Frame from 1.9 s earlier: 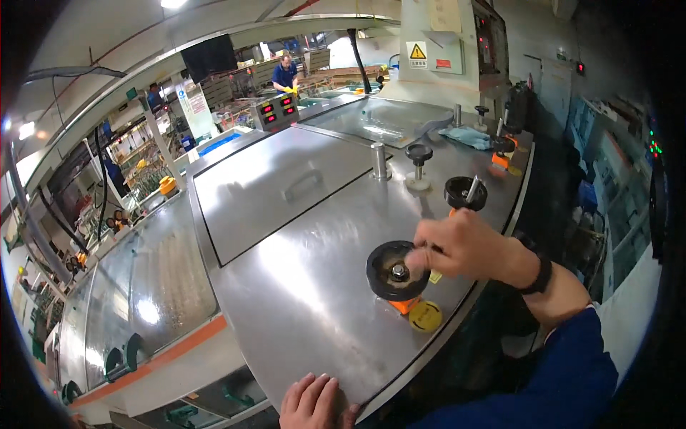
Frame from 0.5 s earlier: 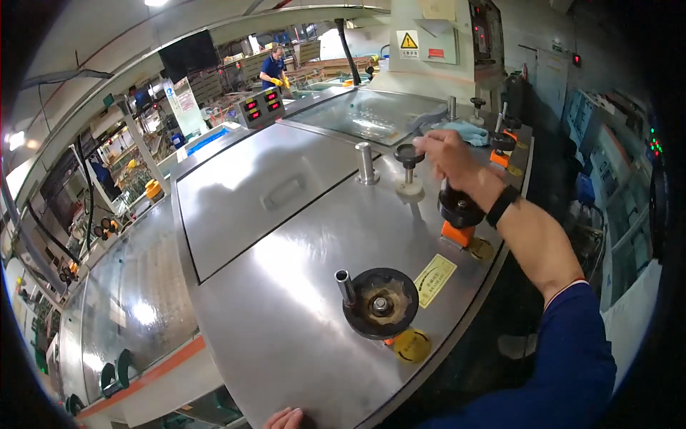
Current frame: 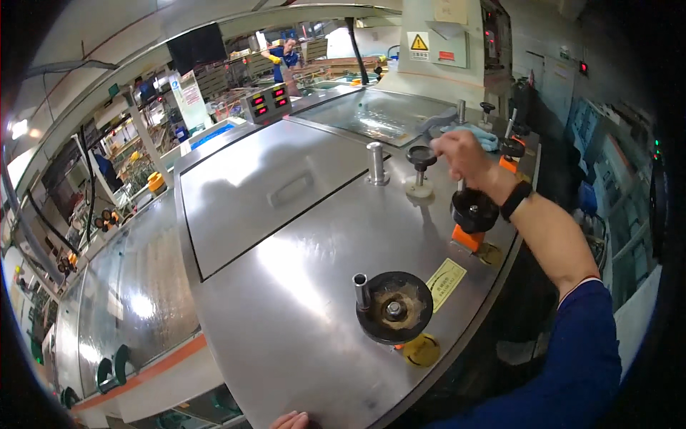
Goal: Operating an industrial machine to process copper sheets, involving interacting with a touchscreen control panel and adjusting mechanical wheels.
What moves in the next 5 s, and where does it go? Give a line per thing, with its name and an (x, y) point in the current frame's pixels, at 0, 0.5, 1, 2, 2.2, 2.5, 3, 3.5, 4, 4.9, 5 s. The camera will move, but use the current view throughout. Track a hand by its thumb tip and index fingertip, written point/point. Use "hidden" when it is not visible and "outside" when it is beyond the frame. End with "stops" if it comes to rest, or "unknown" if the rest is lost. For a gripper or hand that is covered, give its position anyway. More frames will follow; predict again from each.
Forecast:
left hand: outside/(309, 416) outside/(308, 417) outside/(320, 424) (257, 426)/(242, 419) (254, 428)/(239, 422) outside/(241, 419) (271, 427)/(260, 419) (277, 415)/(252, 411) (324, 393)/(294, 390) (333, 388)/(311, 385) (327, 389)/(309, 387)
right hand: (435, 153)/(438, 161) (443, 143)/(446, 155) (488, 154)/(482, 157) (481, 227)/(473, 226) (492, 226)/(485, 231) (490, 177)/(480, 198) (504, 187)/(488, 182) (516, 119)/(514, 115) (498, 113)/(496, 114) (494, 115)/(493, 121) (494, 116)/(494, 122)

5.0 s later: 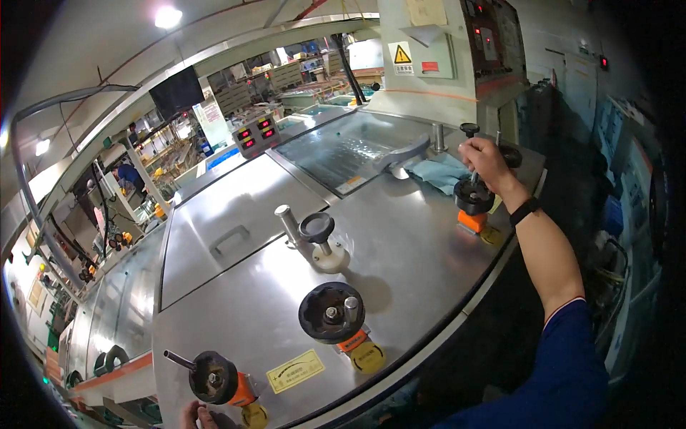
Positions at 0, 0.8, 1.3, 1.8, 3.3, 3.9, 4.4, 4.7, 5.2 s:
left hand: (202, 408)/(198, 403) (204, 409)/(199, 404) (203, 410)/(201, 406) (205, 412)/(203, 406) (212, 376)/(207, 364) (200, 410)/(181, 400) (205, 414)/(197, 405) (210, 412)/(201, 404) (210, 412)/(203, 404)
right hand: (461, 146)/(461, 155) (464, 146)/(463, 156) (470, 149)/(470, 159) (470, 165)/(471, 178) (453, 210)/(451, 202) (350, 309)/(343, 280) (325, 288)/(327, 305) (301, 250)/(308, 272) (248, 316)/(273, 313)

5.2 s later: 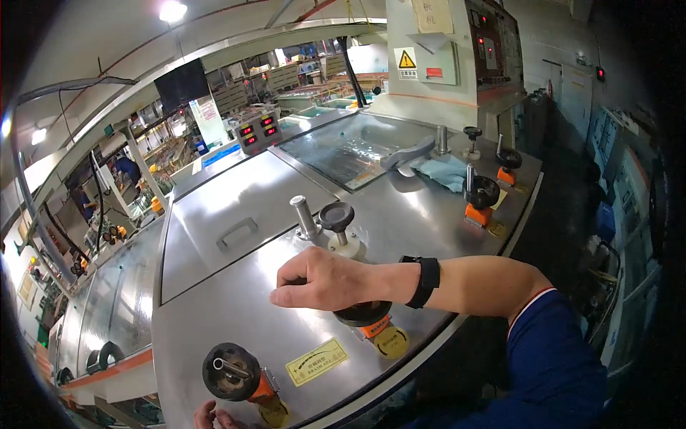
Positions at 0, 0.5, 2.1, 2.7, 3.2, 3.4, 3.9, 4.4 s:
left hand: (221, 411)/(212, 403) (221, 411)/(208, 399) (220, 414)/(221, 417) (229, 412)/(216, 414) (216, 412)/(220, 416) (218, 413)/(221, 419) (226, 415)/(221, 419) (238, 421)/(240, 414)
right hand: (278, 301)/(299, 300) (487, 135)/(488, 129) (513, 157)/(512, 149) (501, 164)/(499, 155) (491, 141)/(505, 142) (497, 140)/(512, 144) (502, 146)/(510, 150) (502, 139)/(503, 135)

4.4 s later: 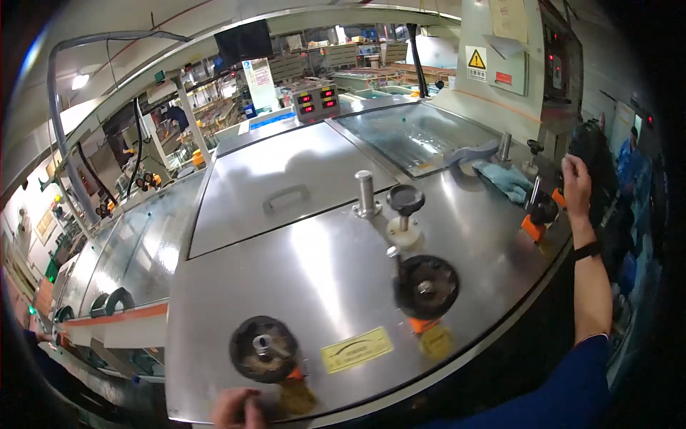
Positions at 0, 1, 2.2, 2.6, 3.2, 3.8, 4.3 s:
black handwheel with metal crank: (558, 189) (536, 213) hidden hidden hidden hidden hidden
left hand: (251, 398)/(254, 391) (196, 414)/(197, 401) (150, 386)/(151, 378) (89, 353)/(90, 350) unknown
right hand: (566, 160)/(567, 156) (403, 262)/(422, 235) unknown

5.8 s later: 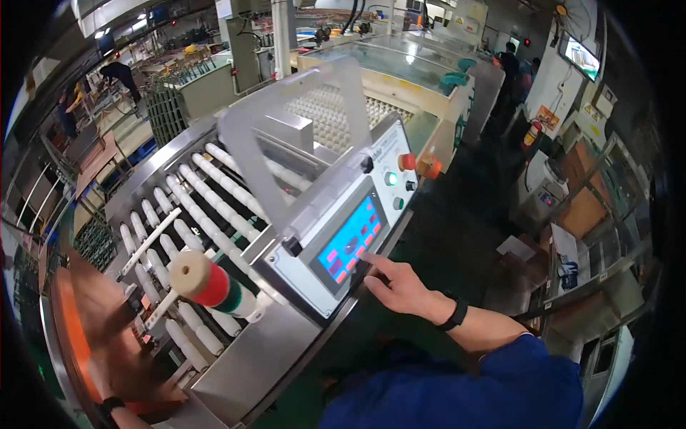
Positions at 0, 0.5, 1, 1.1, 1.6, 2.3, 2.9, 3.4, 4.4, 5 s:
copper sheet: (107, 327) (93, 266) (120, 75) (195, 43) (326, 68) (347, 123) (356, 128) (371, 120) (349, 100) (349, 100)
copper sheet: hidden hidden hidden hidden hidden (328, 101) (328, 101) (328, 101) (328, 101) (103, 347)
right hand: (370, 283)/(362, 256) (372, 285)/(355, 256) (429, 278)/(416, 259) (438, 270)/(427, 252) (476, 211)/(470, 205) (487, 206)/(485, 206) (486, 207)/(484, 207) (482, 207)/(480, 207) (461, 213)/(459, 215) (434, 266)/(433, 273)

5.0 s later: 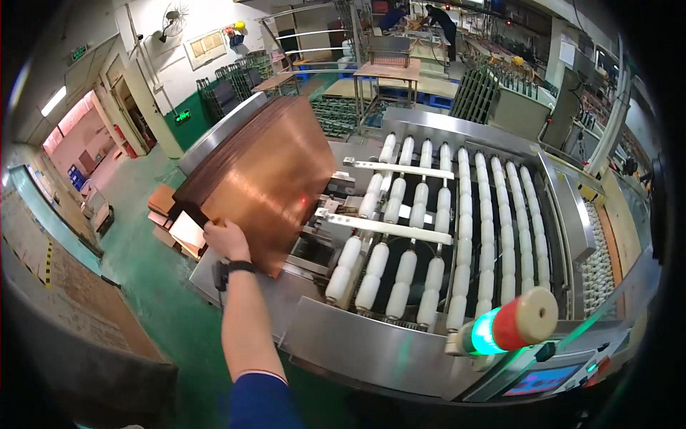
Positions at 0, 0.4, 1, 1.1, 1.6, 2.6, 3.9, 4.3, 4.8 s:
copper sheet: (270, 182) (283, 169) (434, 202) (447, 211) (477, 216) (609, 275) stops
left hand: (225, 220)/(215, 224) (239, 211)/(238, 211) (419, 264)/(424, 254) (426, 256)/(425, 245) (415, 255)/(417, 231) (373, 328)/(374, 316) (395, 343)/(392, 329) (389, 337)/(381, 323) (395, 338)/(387, 324)
right hand: outside (475, 424)/(473, 424) outside outside outside outside outside (517, 412)/(511, 414) (501, 408)/(495, 408)

